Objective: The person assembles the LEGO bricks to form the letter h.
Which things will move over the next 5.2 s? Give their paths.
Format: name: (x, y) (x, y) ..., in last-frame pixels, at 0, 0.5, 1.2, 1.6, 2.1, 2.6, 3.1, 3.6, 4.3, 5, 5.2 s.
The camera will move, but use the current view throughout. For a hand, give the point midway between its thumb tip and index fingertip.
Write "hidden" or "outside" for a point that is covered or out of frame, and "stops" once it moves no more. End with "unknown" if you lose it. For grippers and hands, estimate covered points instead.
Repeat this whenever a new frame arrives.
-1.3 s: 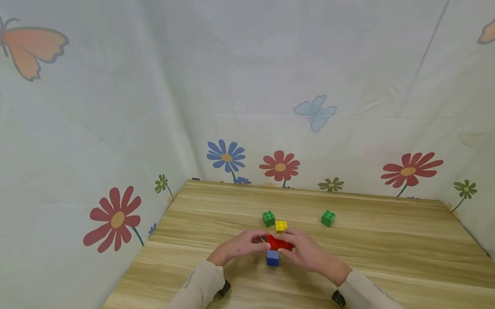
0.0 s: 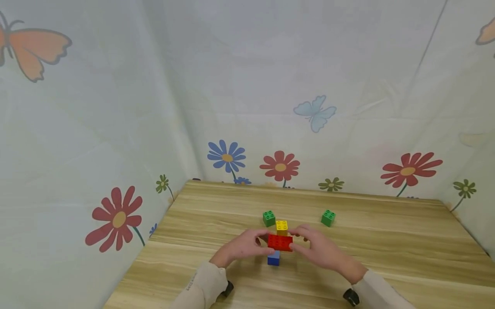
tall yellow LEGO block: (282, 227) (282, 227) (282, 227) (282, 227) (287, 228) (293, 236) (296, 241) (296, 246) stops
left hand: (271, 242) (271, 242) (272, 241) (276, 242) (280, 242) (281, 239) (283, 237) (284, 236) (288, 235) stops
right hand: (282, 236) (288, 224) (279, 226) (279, 228) (281, 230) (286, 235) (288, 239) (288, 242) stops

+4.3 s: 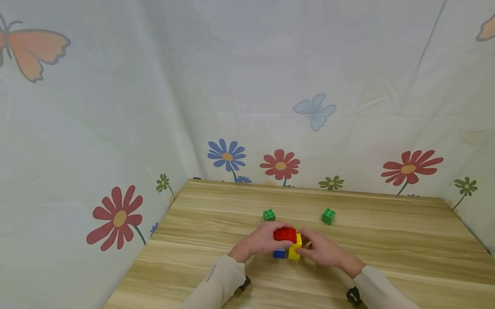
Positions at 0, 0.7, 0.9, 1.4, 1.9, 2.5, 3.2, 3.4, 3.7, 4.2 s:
left hand: (288, 233) (289, 234) (288, 234) (288, 234) (288, 234) (287, 233) (276, 233) stops
right hand: (287, 241) (288, 242) (288, 242) (288, 242) (289, 243) (289, 244) (293, 242) (300, 236) (309, 228) (320, 216)

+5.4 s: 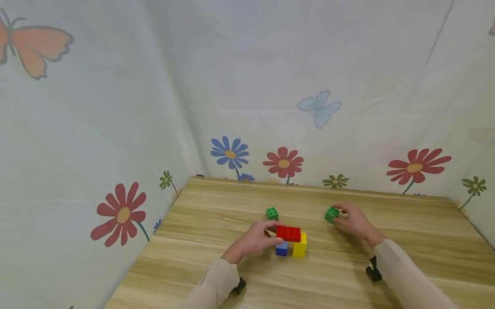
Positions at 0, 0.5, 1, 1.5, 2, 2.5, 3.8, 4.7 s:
green square LEGO brick: (332, 215) (332, 214) (332, 215) (326, 218) (317, 218) (308, 217) (290, 227) (287, 228)
right hand: (325, 210) (323, 210) (324, 212) (318, 215) (307, 215) (299, 215) (282, 226) (278, 227)

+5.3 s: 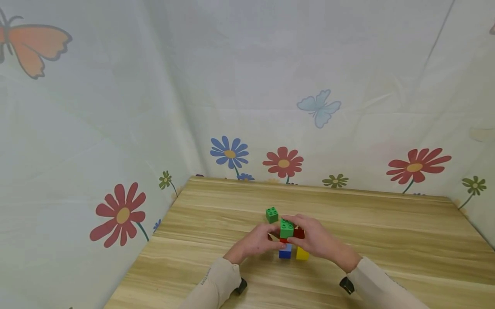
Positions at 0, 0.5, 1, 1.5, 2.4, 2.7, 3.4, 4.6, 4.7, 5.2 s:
red flat LEGO brick: (295, 234) (295, 234) (296, 235) (296, 234) (296, 234) (295, 235) (291, 236) (286, 238) stops
tall yellow LEGO block: (302, 253) (302, 253) (302, 253) (302, 253) (302, 253) (302, 254) (300, 252) (294, 250) stops
blue LEGO brick: (285, 251) (285, 251) (285, 251) (285, 251) (285, 251) (284, 252) (281, 253) (276, 253) stops
green square LEGO brick: (287, 228) (287, 228) (286, 228) (286, 228) (286, 229) (285, 229) (282, 229) (276, 230) stops
left hand: (282, 237) (282, 237) (281, 237) (282, 237) (282, 237) (281, 238) (279, 237) (273, 239) stops
right hand: (278, 227) (278, 227) (278, 227) (278, 227) (278, 227) (278, 227) (280, 225) (281, 213) (280, 213) (272, 211)

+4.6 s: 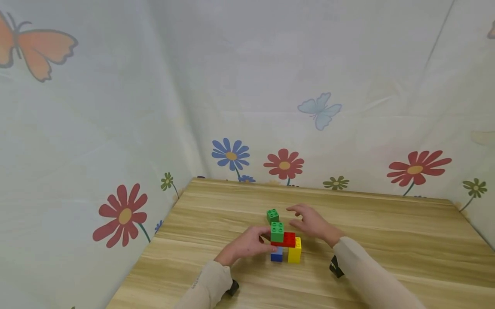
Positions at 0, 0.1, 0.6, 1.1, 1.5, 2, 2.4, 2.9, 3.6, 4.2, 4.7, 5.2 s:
green square LEGO brick: (272, 215) (272, 215) (272, 215) (272, 216) (275, 217) (282, 220) (288, 223) (291, 224) (297, 223) (302, 216) (304, 212) (302, 210)
left hand: (274, 241) (273, 241) (271, 242) (271, 242) (271, 242) (272, 241) (273, 240) (274, 240) (276, 238) (279, 236) stops
right hand: (282, 214) (281, 214) (273, 213) (267, 215) (269, 217) (274, 220) (280, 222) (283, 223) (289, 222) (293, 216) (294, 211) (293, 208)

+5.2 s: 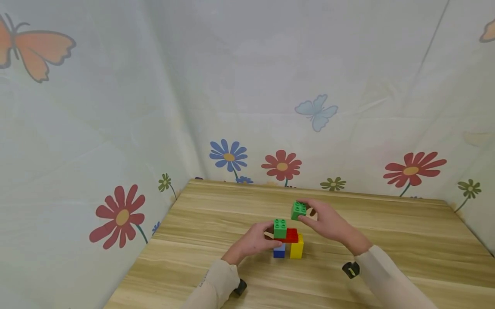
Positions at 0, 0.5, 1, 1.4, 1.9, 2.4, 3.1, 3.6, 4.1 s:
green square LEGO brick: (299, 211) (292, 213) (286, 215) (282, 217) stops
right hand: (291, 209) (284, 212) (277, 214) (273, 216) stops

